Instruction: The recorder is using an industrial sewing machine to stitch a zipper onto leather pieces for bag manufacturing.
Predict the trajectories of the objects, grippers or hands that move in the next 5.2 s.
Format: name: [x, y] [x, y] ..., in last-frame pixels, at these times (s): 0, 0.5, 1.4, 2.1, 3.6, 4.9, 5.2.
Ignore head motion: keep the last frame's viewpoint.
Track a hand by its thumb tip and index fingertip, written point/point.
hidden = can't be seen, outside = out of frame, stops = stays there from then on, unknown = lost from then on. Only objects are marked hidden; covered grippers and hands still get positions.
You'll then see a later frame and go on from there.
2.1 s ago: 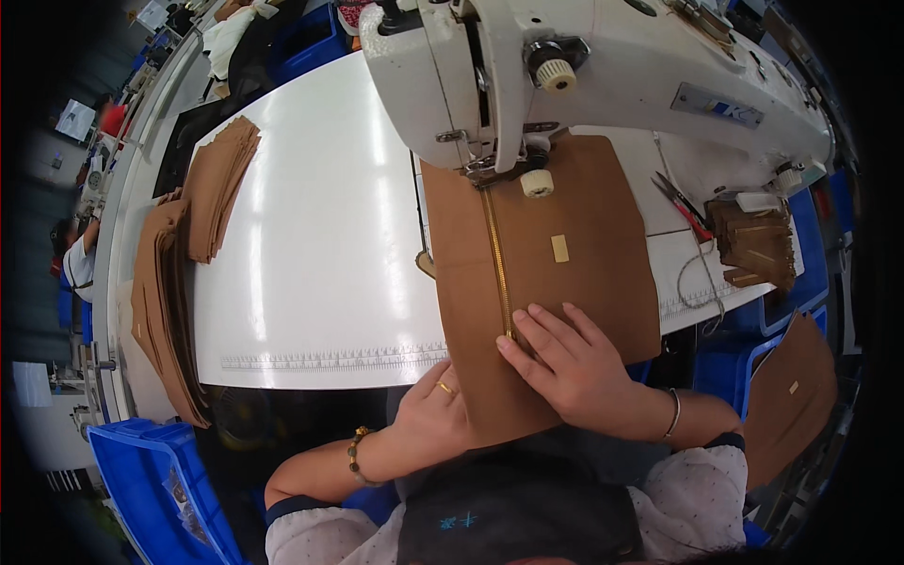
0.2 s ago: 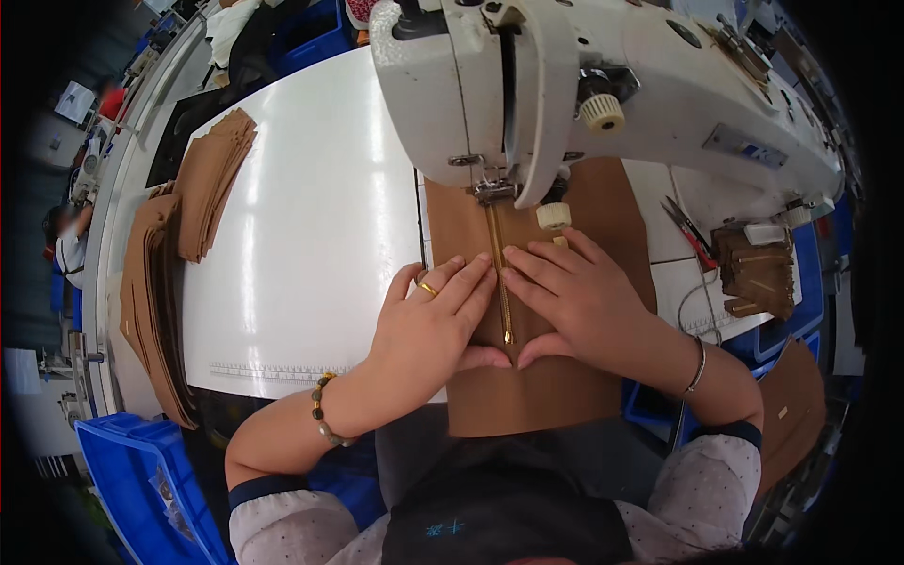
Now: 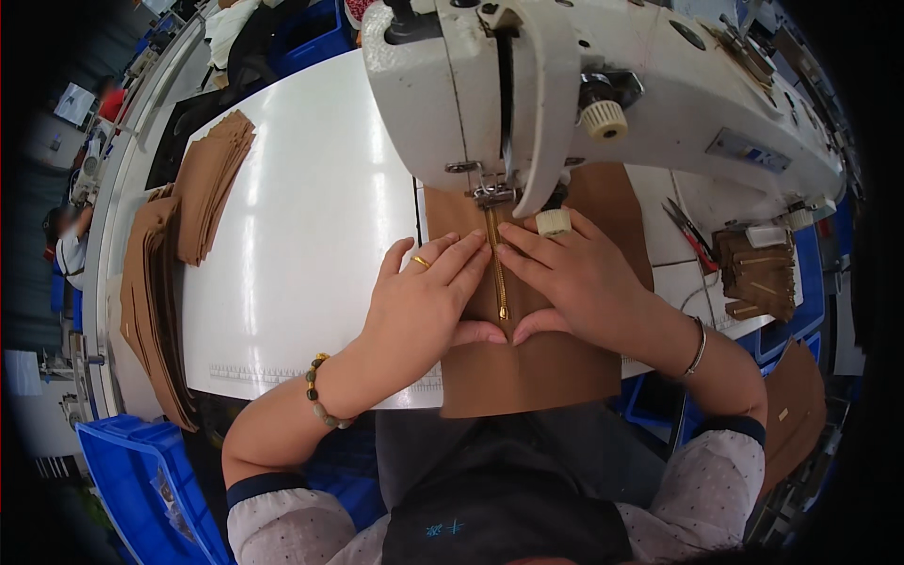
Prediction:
brown leather panel with gold zipper: [531, 282] [520, 260] [525, 241] [520, 219] [511, 230] [523, 238] [524, 215]
left hand: [496, 337]/[481, 247] [490, 300]/[475, 219] [484, 313]/[483, 253] [471, 261]/[478, 224] [451, 279]/[444, 279] [487, 318]/[486, 247] [487, 315]/[484, 246]
right hand: [520, 339]/[506, 249] [516, 304]/[514, 237] [517, 315]/[509, 259] [517, 299]/[506, 247] [522, 266]/[501, 237] [536, 246]/[524, 227] [510, 298]/[505, 251]

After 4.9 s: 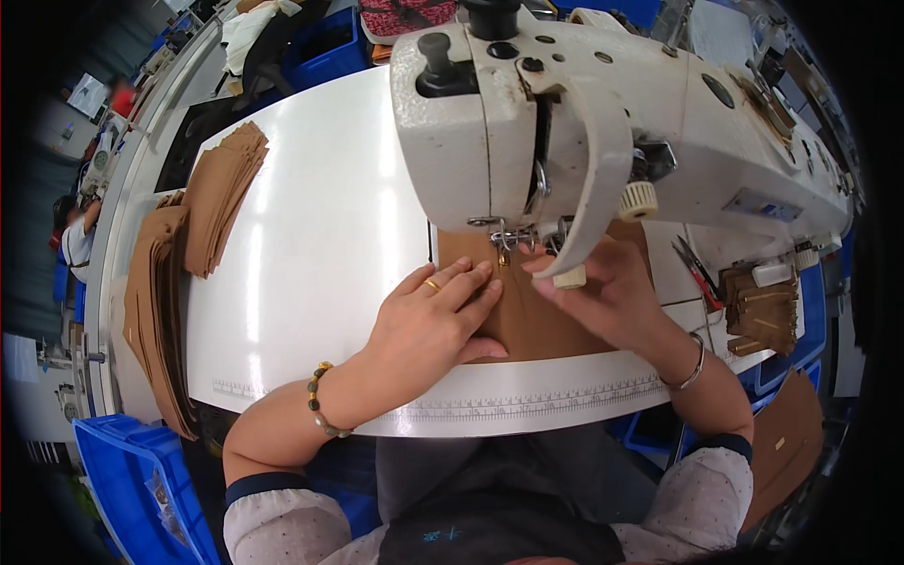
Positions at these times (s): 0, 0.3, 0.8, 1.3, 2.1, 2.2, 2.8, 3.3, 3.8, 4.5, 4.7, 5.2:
brown leather panel with gold zipper: [534, 275] [536, 251] [510, 279] [508, 278] [535, 259] [535, 259] [538, 260] [538, 260] [538, 258] [569, 290] [561, 298] [565, 301]
left hand: [493, 352]/[497, 282] [494, 348]/[494, 281] [497, 322]/[490, 253] [500, 320]/[492, 252] [508, 309]/[496, 255] [507, 309]/[499, 253] [506, 310]/[498, 255] [506, 308]/[496, 254] [507, 309]/[498, 253] [511, 425]/[488, 386] [512, 426]/[484, 388] [503, 345]/[498, 271]
right hand: [546, 286]/[536, 265] [517, 333]/[515, 286] [519, 310]/[528, 288] [518, 307]/[518, 265] unknown

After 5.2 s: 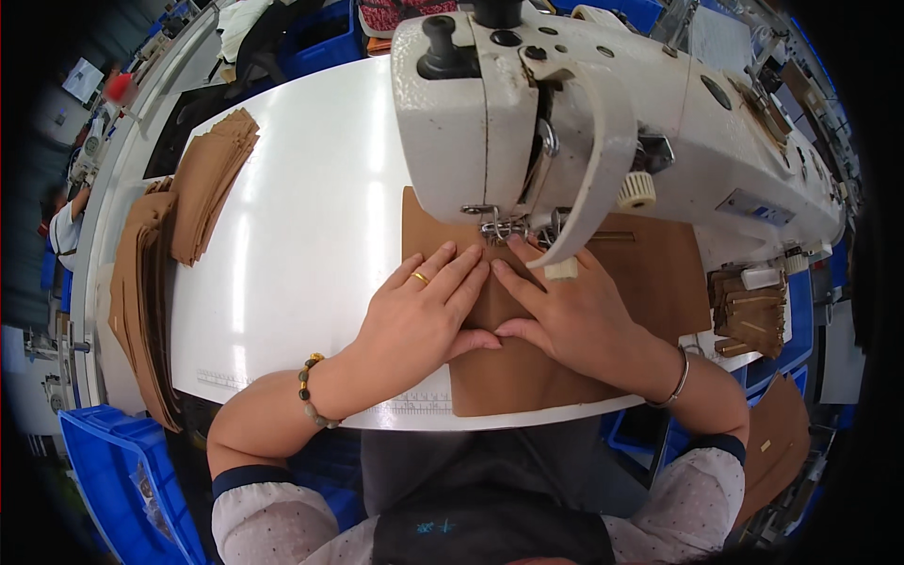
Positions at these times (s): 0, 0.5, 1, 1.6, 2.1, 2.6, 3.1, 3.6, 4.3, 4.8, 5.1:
brown leather panel with gold zipper: [554, 297] [551, 300] [553, 299] [554, 296] [558, 291] [553, 292] [577, 260] [580, 254] [571, 268] [540, 375] [540, 374]
red-handled thread snips: [683, 276] [683, 276] [683, 276] [683, 276] [683, 276] [683, 276] [683, 276] [683, 276] [683, 276] [683, 276] [722, 310]
left hand: [490, 339]/[487, 264] [489, 343]/[480, 261] [491, 332]/[479, 252] [489, 328]/[478, 250] [490, 331]/[482, 251] [492, 328]/[477, 251] [486, 302]/[486, 237] [470, 285]/[478, 248] [468, 326]/[490, 295] [443, 436]/[468, 412] [441, 421]/[466, 409]
right hand: [507, 332]/[502, 268] [504, 326]/[512, 273] [504, 319]/[512, 275] [506, 306]/[516, 267] [592, 206]/[579, 197] [557, 243]/[583, 245] [415, 365]/[486, 224] [407, 339]/[429, 308] [704, 292]/[709, 274] [684, 293]/[685, 265] [727, 315]/[724, 284]

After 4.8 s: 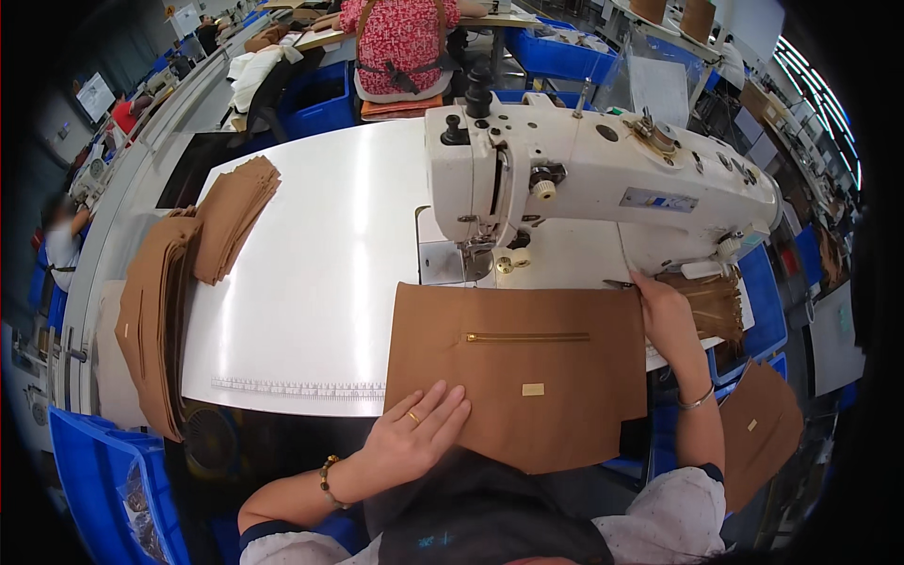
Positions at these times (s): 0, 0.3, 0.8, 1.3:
red-handled thread snips: [621, 285] [663, 290] [541, 316] [529, 305]
left hand: [441, 428]/[462, 402] [439, 416]/[460, 402] [458, 411]/[478, 390] [460, 426]/[480, 404]
right hand: [637, 298]/[635, 275] [677, 306]/[669, 281] [523, 308]/[536, 225] [532, 325]/[534, 295]

